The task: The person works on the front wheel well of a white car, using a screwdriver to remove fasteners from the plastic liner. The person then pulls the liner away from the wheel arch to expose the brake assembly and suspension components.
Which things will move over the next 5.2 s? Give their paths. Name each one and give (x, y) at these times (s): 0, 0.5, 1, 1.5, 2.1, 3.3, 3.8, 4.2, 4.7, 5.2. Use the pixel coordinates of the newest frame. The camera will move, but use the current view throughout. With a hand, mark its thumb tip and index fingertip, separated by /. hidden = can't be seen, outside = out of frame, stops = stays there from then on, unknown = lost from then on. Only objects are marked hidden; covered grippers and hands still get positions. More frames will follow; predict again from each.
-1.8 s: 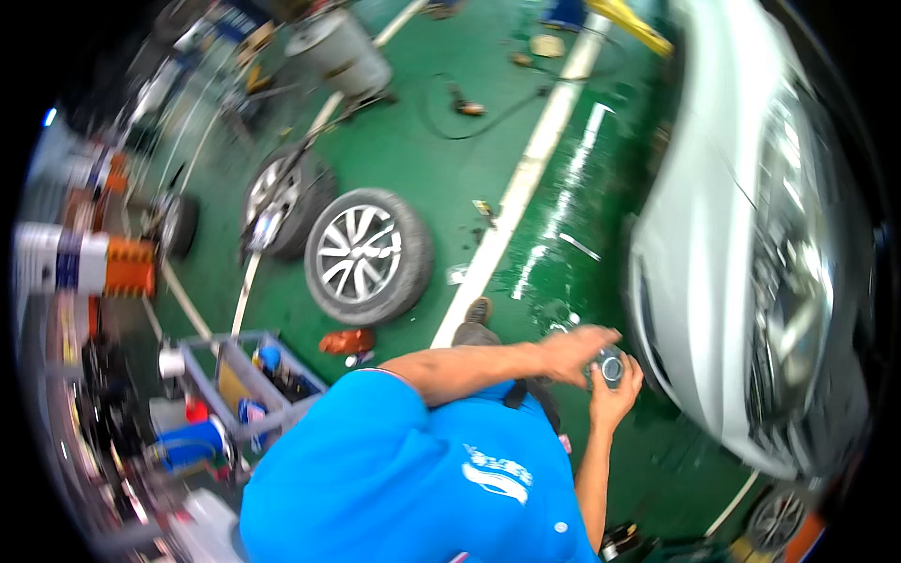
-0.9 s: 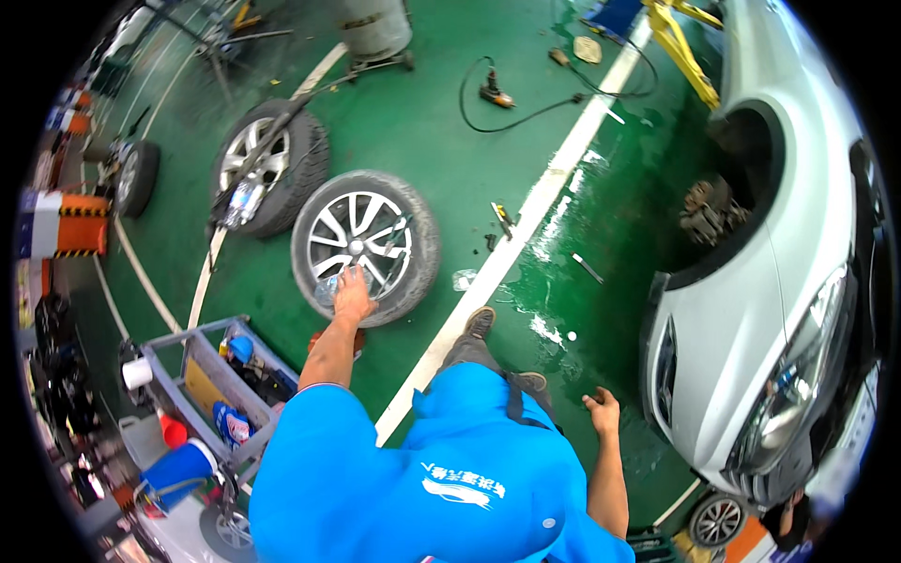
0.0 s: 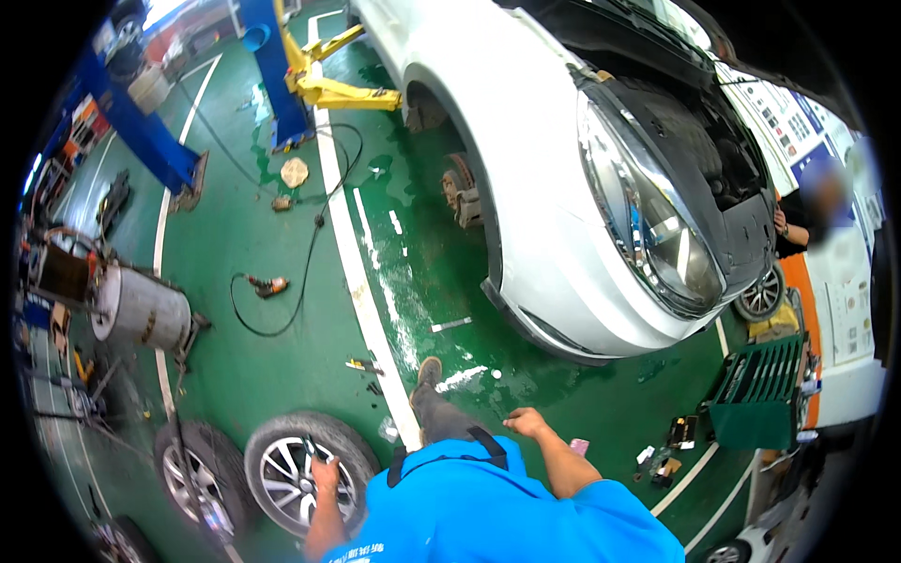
left hand: (337, 458)/(318, 454) (306, 405)/(288, 398) (288, 328)/(272, 319) (360, 232)/(365, 221) (467, 177)/(473, 162) (479, 189)/(489, 178) stops
right hand: (504, 423)/(510, 417) (469, 335)/(473, 333) (484, 392)/(486, 395) (432, 282)/(456, 287) (489, 266)/(512, 272) (485, 248)/(507, 265) stops

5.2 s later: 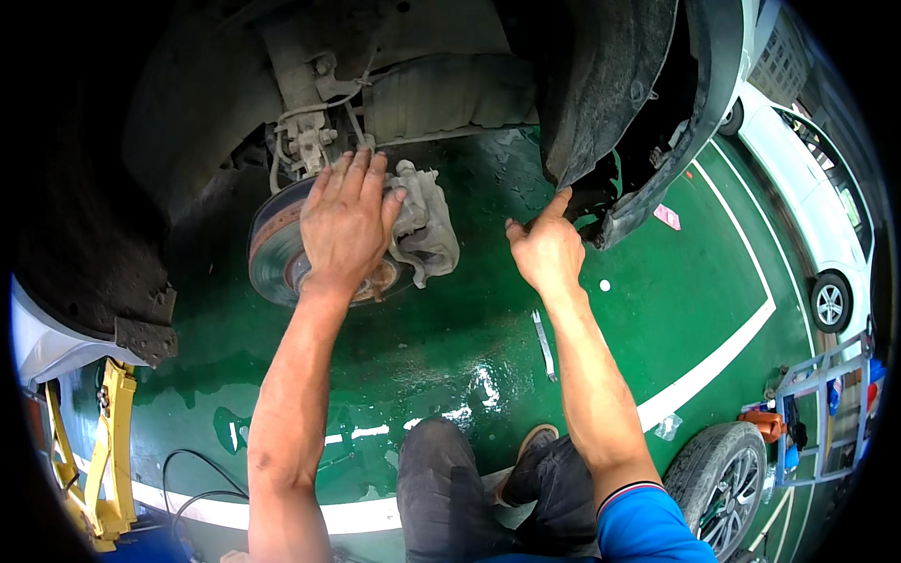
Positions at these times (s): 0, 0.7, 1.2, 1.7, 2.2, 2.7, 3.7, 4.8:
right hand: (516, 226)/(572, 196) (515, 225)/(574, 196) (514, 224)/(575, 194) (515, 224)/(573, 195) (516, 226)/(572, 196) (528, 227)/(582, 197) (614, 418)/(620, 408) (629, 451)/(630, 447)

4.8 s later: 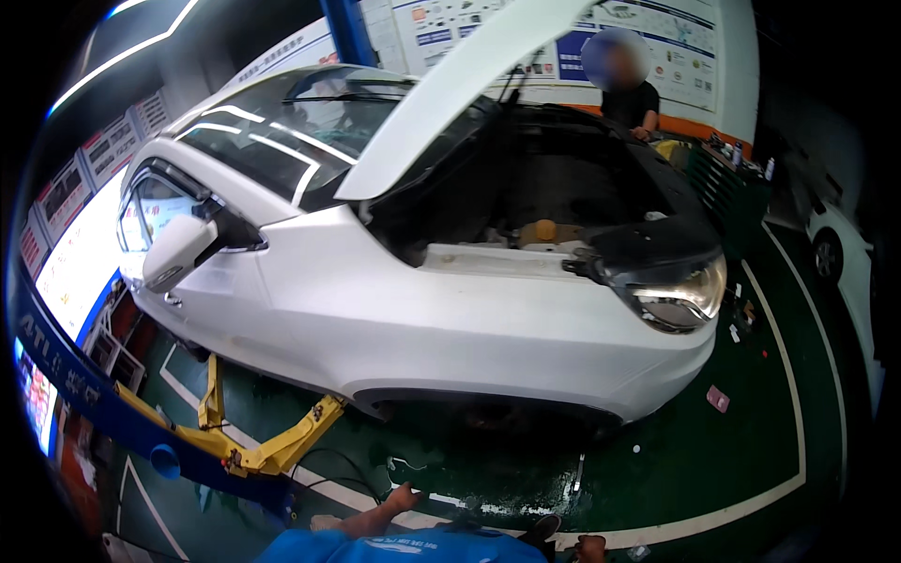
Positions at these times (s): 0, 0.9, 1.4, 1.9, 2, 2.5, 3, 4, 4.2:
black plastic fender liner: hidden hidden hidden (591, 404) (594, 390) (602, 387) stops
left hand: (425, 494)/(414, 486) (435, 504)/(429, 492) (536, 465)/(530, 451) (592, 429)/(579, 397) (597, 425)/(585, 394) (580, 414)/(572, 395) stops
right hand: (578, 535)/(580, 534) outside (584, 497)/(594, 488) (587, 442)/(605, 430) (585, 440)/(600, 429) (568, 433)/(575, 421) (568, 430)/(578, 418) (636, 373)/(636, 364) (640, 369)/(640, 358)

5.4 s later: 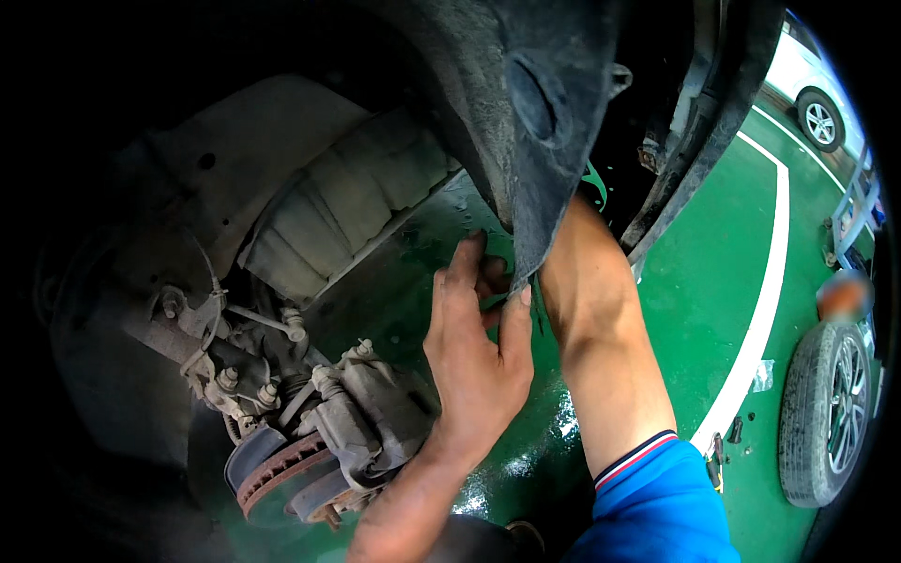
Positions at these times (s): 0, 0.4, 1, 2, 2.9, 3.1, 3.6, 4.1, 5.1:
black plastic fender liner: (535, 127) (504, 129) (494, 125) (469, 121) (512, 132) (519, 130) (482, 116) (487, 110) (497, 97)
left hand: (521, 292)/(474, 236) (519, 295)/(475, 240) (522, 293)/(474, 240) (522, 295)/(483, 239) (527, 295)/(492, 247) (527, 295)/(493, 247) (519, 292)/(479, 245) (521, 288)/(478, 242) (518, 286)/(471, 238)
right hand: (551, 115)/(529, 106) (552, 110)/(528, 100) (558, 105)/(531, 94) (525, 94)/(503, 85) (527, 91)/(508, 84) (527, 92)/(508, 86) (540, 134)/(533, 126) (518, 143)/(518, 132) (572, 345)/(570, 312)

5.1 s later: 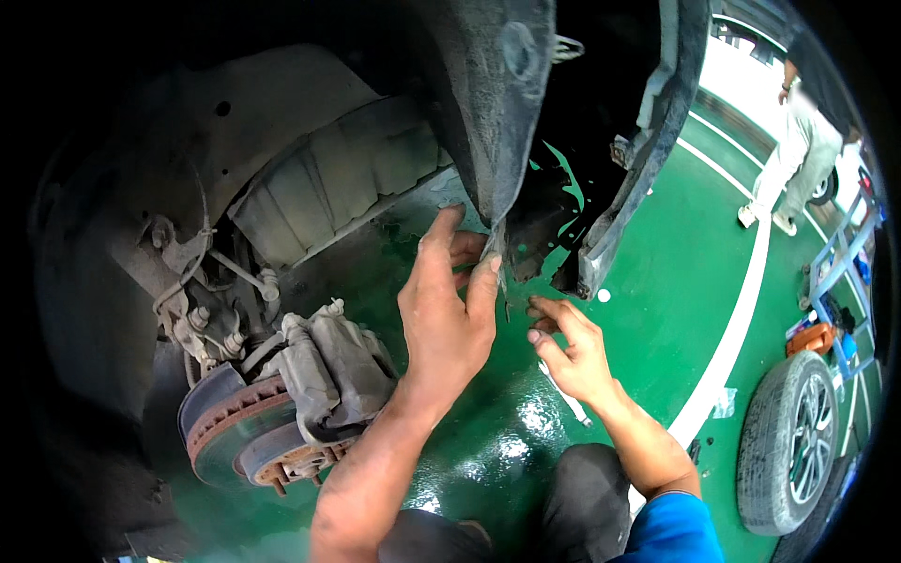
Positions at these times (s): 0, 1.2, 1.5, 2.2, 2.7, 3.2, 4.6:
black plastic fender liner: (496, 91) (545, 143) (524, 105) outside (538, 231) stops
metal trim pry tool: (567, 396) (567, 396) (567, 396) (567, 396) (567, 396) (569, 384) (605, 357)
left hand: (490, 260)/(453, 209) (544, 303)/(508, 265) (559, 276)/(535, 252) (597, 134)/(527, 45) (548, 362)/(557, 336) (504, 419)/(506, 398) (548, 333)/(540, 306)
right hand: (536, 335)/(537, 302) (590, 334)/(586, 319) (591, 328)/(588, 315) (619, 310)/(615, 299) (690, 416)/(694, 409) (562, 411)/(569, 403) (614, 347)/(588, 332)

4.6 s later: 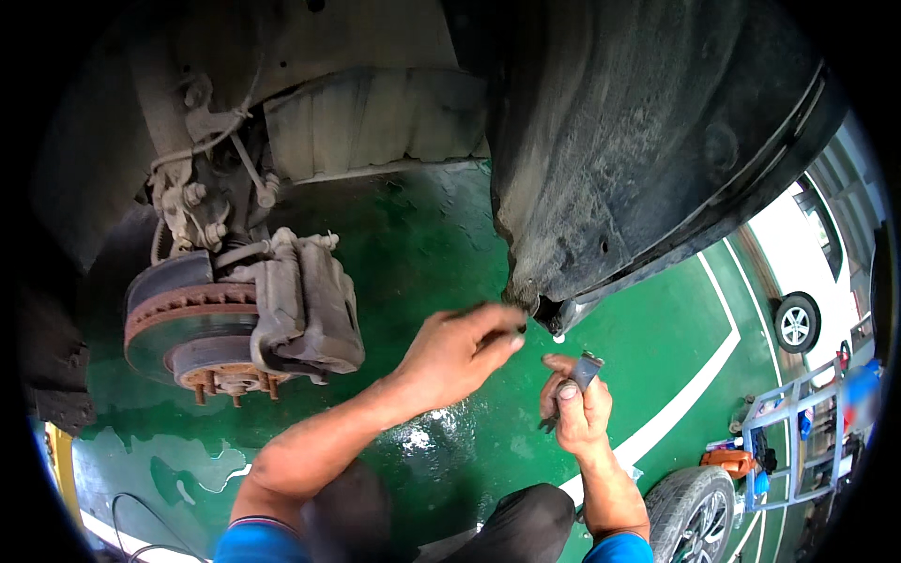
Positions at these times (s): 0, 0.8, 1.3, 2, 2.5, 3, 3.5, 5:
black plastic fender liner: (619, 162) (610, 116) (595, 147) (578, 187) (587, 176) (594, 176) (597, 172) (570, 170)
metal trim pry tool: (572, 390) (784, 397) hidden hidden hidden hidden hidden (864, 240)
left hand: (512, 349)/(514, 322) (663, 235)/(647, 107) (659, 232)/(649, 142) (649, 229)/(640, 152) (676, 232)/(660, 149) (665, 233)/(656, 150) stops
right hand: (565, 386)/(545, 363) (717, 305)/(638, 321) (717, 306)/(633, 330) (732, 277)/(656, 344) (710, 303)/(620, 347) (728, 299)/(630, 334) (716, 285)/(619, 319) (675, 290)/(673, 343)

